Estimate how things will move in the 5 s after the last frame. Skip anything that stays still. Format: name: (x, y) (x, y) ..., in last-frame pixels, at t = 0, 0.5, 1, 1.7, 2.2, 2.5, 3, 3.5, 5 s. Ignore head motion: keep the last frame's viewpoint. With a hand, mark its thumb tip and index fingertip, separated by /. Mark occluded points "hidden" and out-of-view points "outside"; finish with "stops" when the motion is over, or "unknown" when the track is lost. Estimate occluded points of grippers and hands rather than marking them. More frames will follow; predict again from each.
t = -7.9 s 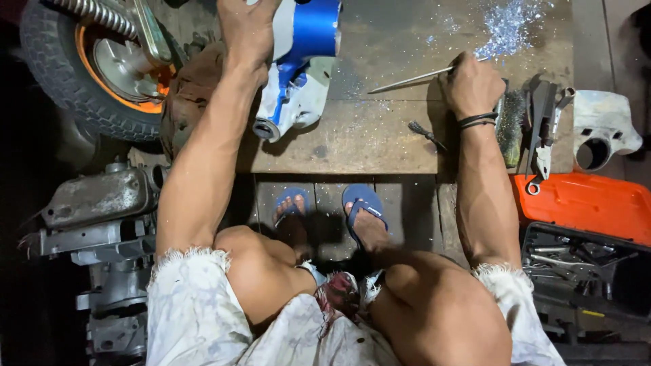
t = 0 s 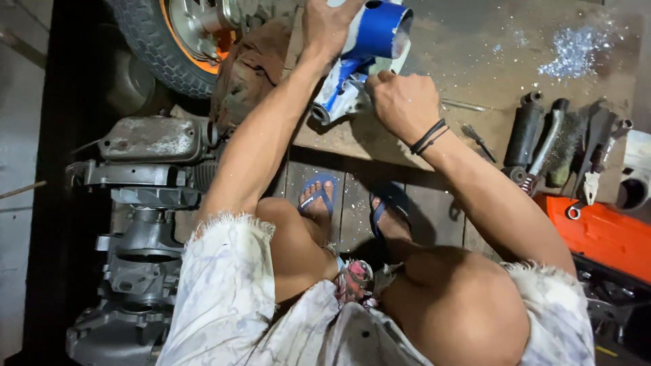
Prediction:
right hand: (387, 89)/(382, 93) (383, 89)/(381, 95) (377, 87)/(382, 94) (386, 92)/(382, 94) (384, 92)/(383, 93) (381, 94)/(379, 96) (380, 91)/(381, 94) (377, 89)/(381, 88) (374, 91)/(386, 94)

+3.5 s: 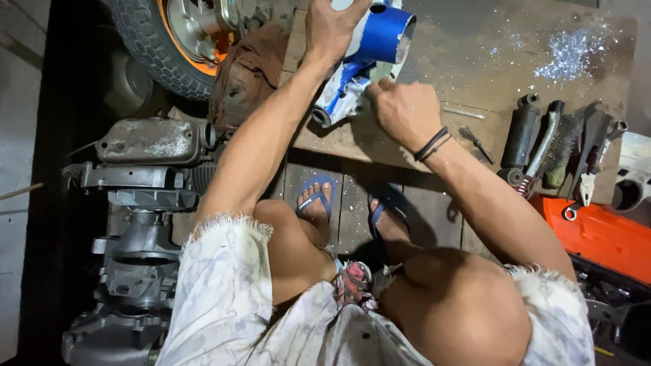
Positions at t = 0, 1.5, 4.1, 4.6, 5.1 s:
long thin metal scraper: (419, 101) (419, 99) (412, 107) (414, 110) (436, 124)
right hand: (376, 91)/(380, 90) (373, 93)/(385, 96) (377, 97)/(364, 79) (372, 97)/(371, 83) (405, 110)/(399, 94)

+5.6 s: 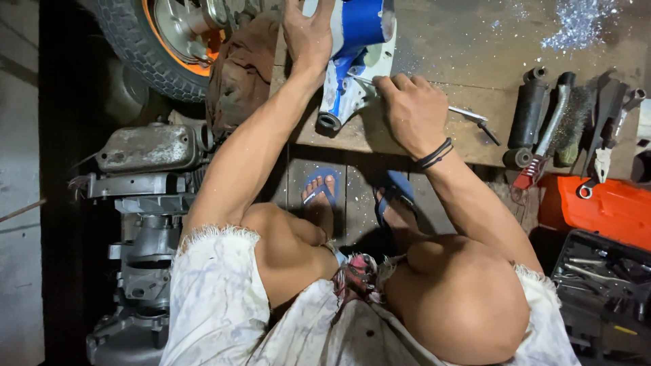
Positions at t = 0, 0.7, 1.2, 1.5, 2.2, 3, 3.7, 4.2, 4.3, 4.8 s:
long thin metal scraper: (418, 99) (412, 101) (421, 101) (423, 100) (421, 97) (425, 95) stops
right hand: (378, 86)/(378, 79) (368, 88)/(365, 76) (383, 85)/(374, 75) (386, 90)/(375, 75) (381, 91)/(376, 83) (384, 87)/(381, 82) (378, 84)/(383, 82) stops

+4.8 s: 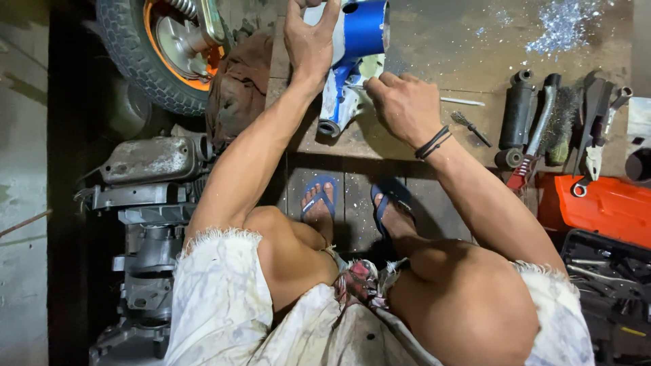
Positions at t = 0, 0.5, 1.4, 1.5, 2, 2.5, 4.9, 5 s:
blue and white scooter handlebar housing: (348, 54) (349, 54) (349, 54) (349, 55) (361, 57) (353, 57) (347, 56) (347, 56)
long thin metal scraper: (415, 96) (412, 100) (420, 114) (427, 106) (415, 124) (425, 97) (417, 90) (417, 86)
left hand: (333, 3)/(319, 10) (336, 3)/outside (332, 2)/(320, 2) (335, 1)/outside (350, 4)/outside (341, 4)/outside (334, 5)/outside unknown
right hand: (374, 88)/(375, 89) (365, 97)/(367, 90) (374, 102)/(376, 93) (398, 88)/(397, 70) (384, 109)/(381, 101) (390, 85)/(384, 87) (360, 83)/(376, 86) (371, 85)/(372, 85)

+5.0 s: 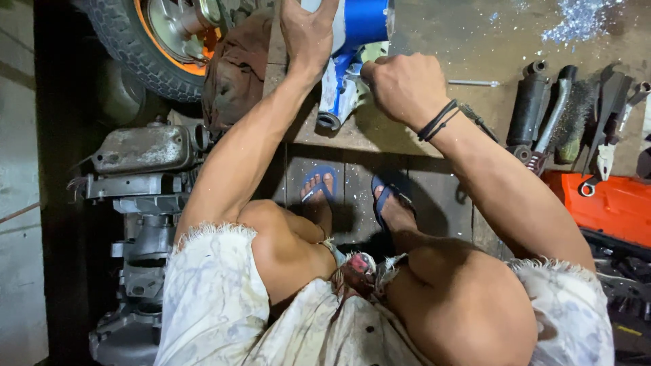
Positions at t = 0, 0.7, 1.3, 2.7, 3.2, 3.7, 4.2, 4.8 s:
long thin metal scraper: (423, 79) (424, 85) (420, 79) (414, 92) (416, 90) (415, 93) (413, 102) (411, 107)
right hand: (375, 77)/(376, 77) (376, 76)/(374, 79) (371, 70)/(371, 77) (367, 84)/(373, 83) (365, 83)/(373, 80) (366, 87)/(372, 82) (371, 88)/(375, 87) (375, 91)/(377, 90)

